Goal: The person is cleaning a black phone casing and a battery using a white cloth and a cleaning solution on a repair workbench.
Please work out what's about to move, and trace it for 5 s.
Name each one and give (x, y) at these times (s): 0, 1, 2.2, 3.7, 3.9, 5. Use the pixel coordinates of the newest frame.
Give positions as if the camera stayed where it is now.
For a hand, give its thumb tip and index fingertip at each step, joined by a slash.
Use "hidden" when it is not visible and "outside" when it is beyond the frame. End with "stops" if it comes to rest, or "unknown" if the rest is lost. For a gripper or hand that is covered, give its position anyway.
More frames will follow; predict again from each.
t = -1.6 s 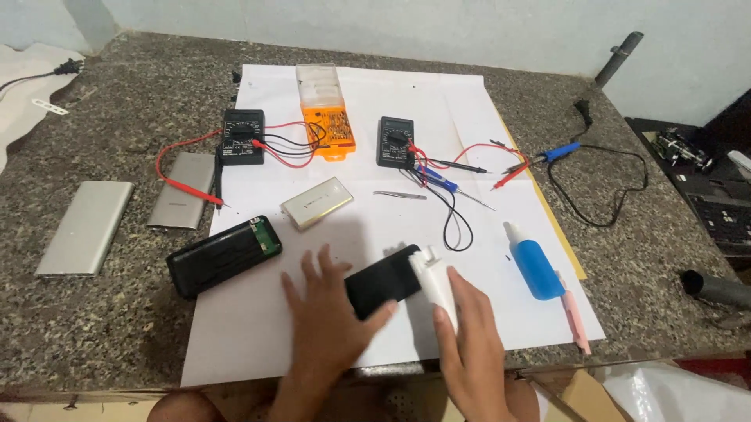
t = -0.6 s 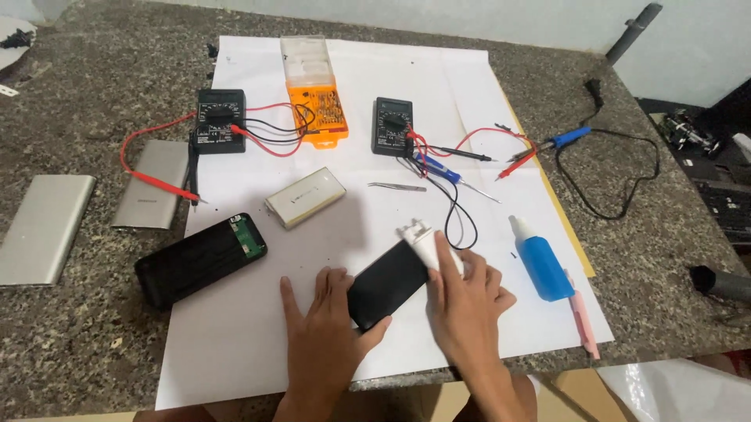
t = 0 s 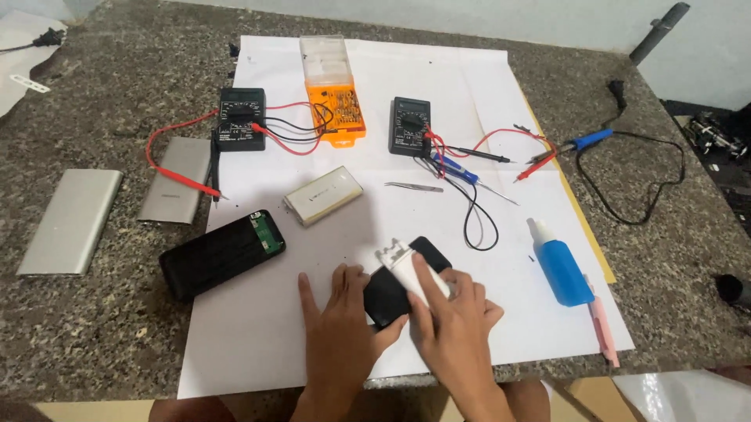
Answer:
rolled white cloth: (414, 275) (431, 240) (399, 297) (434, 261) (400, 290) (405, 271)
right hand: (413, 300)/(417, 258) (433, 248)/(434, 218) (399, 313)/(402, 273) (434, 286)/(445, 252) (407, 315)/(409, 281) (407, 285)/(410, 258)

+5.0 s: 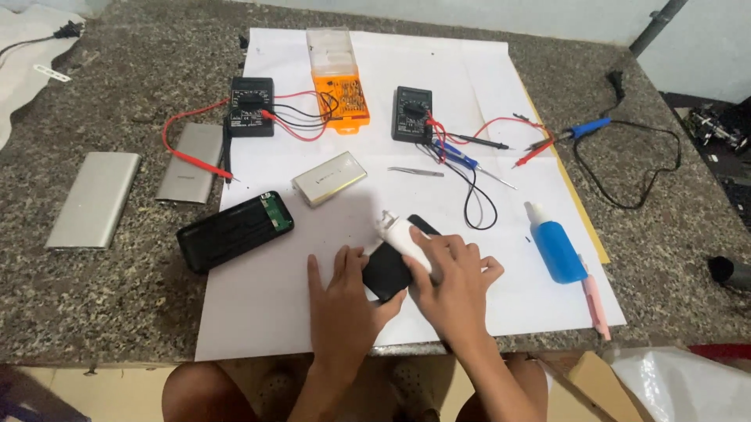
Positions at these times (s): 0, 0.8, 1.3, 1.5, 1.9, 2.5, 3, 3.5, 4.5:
rolled white cloth: (406, 244) (404, 247) (422, 250) (413, 254) (419, 240) (405, 263) (403, 257) (414, 246) (415, 208)
left hand: (401, 292)/(363, 260) (401, 291)/(362, 256) (399, 291)/(361, 259) (400, 290)/(359, 255) (400, 291)/(360, 255) (401, 290)/(360, 256) (402, 289)/(359, 253) (398, 290)/(361, 255) (448, 325)/(413, 306)
right hand: (408, 257)/(412, 231) (407, 260)/(409, 234) (428, 271)/(441, 238) (418, 274)/(425, 245) (419, 263)/(432, 237) (407, 284)/(424, 249) (405, 278)/(421, 249) (410, 260)/(423, 233) (422, 216)/(429, 197)

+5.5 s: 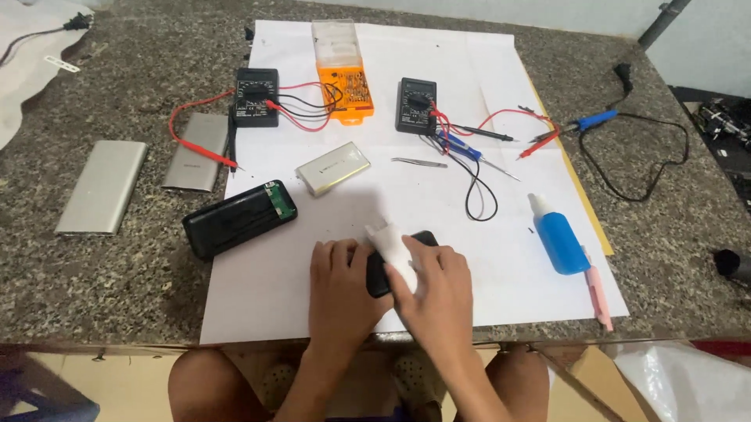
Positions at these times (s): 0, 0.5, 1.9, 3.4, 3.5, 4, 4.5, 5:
rolled white cloth: (395, 254) (448, 219) (408, 222) (415, 227) (432, 219) (395, 277) (457, 242) (421, 261)
left hand: (383, 276)/(368, 248) (399, 288)/(369, 258) (401, 288)/(368, 260) (401, 287)/(367, 255) (401, 288)/(369, 256) (388, 300)/(366, 260) stops
right hand: (390, 268)/(404, 239) (442, 238)/(458, 220) (405, 237)/(417, 213) (412, 244)/(429, 225) (425, 234)/(444, 222) (394, 302)/(408, 265) (451, 255)/(464, 231) (416, 289)/(433, 266)

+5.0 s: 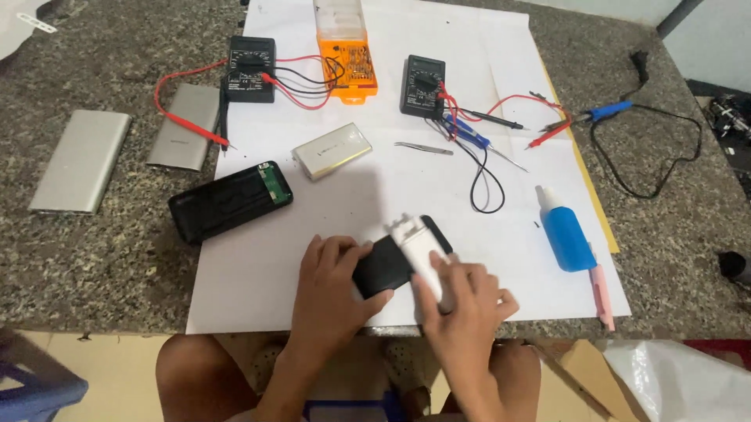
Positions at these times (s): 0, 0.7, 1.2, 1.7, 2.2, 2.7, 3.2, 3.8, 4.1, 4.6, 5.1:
rolled white cloth: (420, 254) (421, 256) (442, 246) (436, 248) (414, 256) (412, 253) (401, 252) (443, 223) (406, 239) (428, 224) (411, 231)
right hand: (414, 283)/(432, 260) (417, 287)/(436, 263) (432, 277)/(451, 252) (431, 274)/(454, 252) (412, 286)/(430, 260) (405, 275)/(419, 248) (397, 271)/(407, 247) (437, 236)/(449, 218) (401, 256)/(406, 234) (427, 233)/(437, 214) (408, 248)/(416, 226)

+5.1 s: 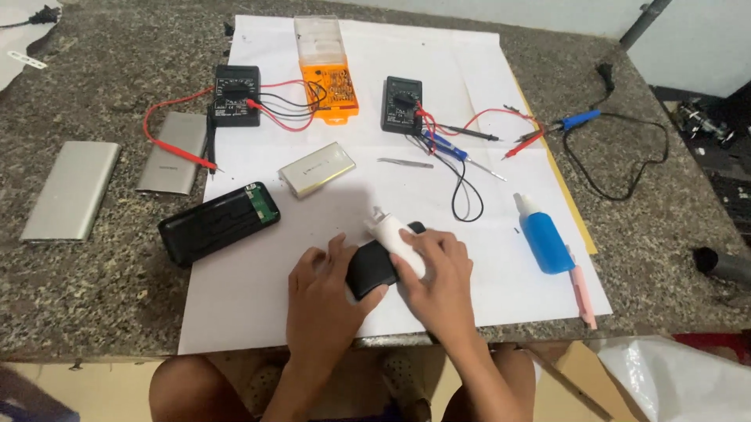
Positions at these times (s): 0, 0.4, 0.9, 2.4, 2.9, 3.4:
rolled white cloth: (397, 241) (411, 229) (398, 239) (396, 238) (424, 224) (412, 227)
right hand: (395, 258)/(401, 236) (407, 244)/(416, 224) (394, 254)/(400, 235) (394, 253)/(400, 232) (421, 238)/(432, 218) (413, 238)/(424, 218)

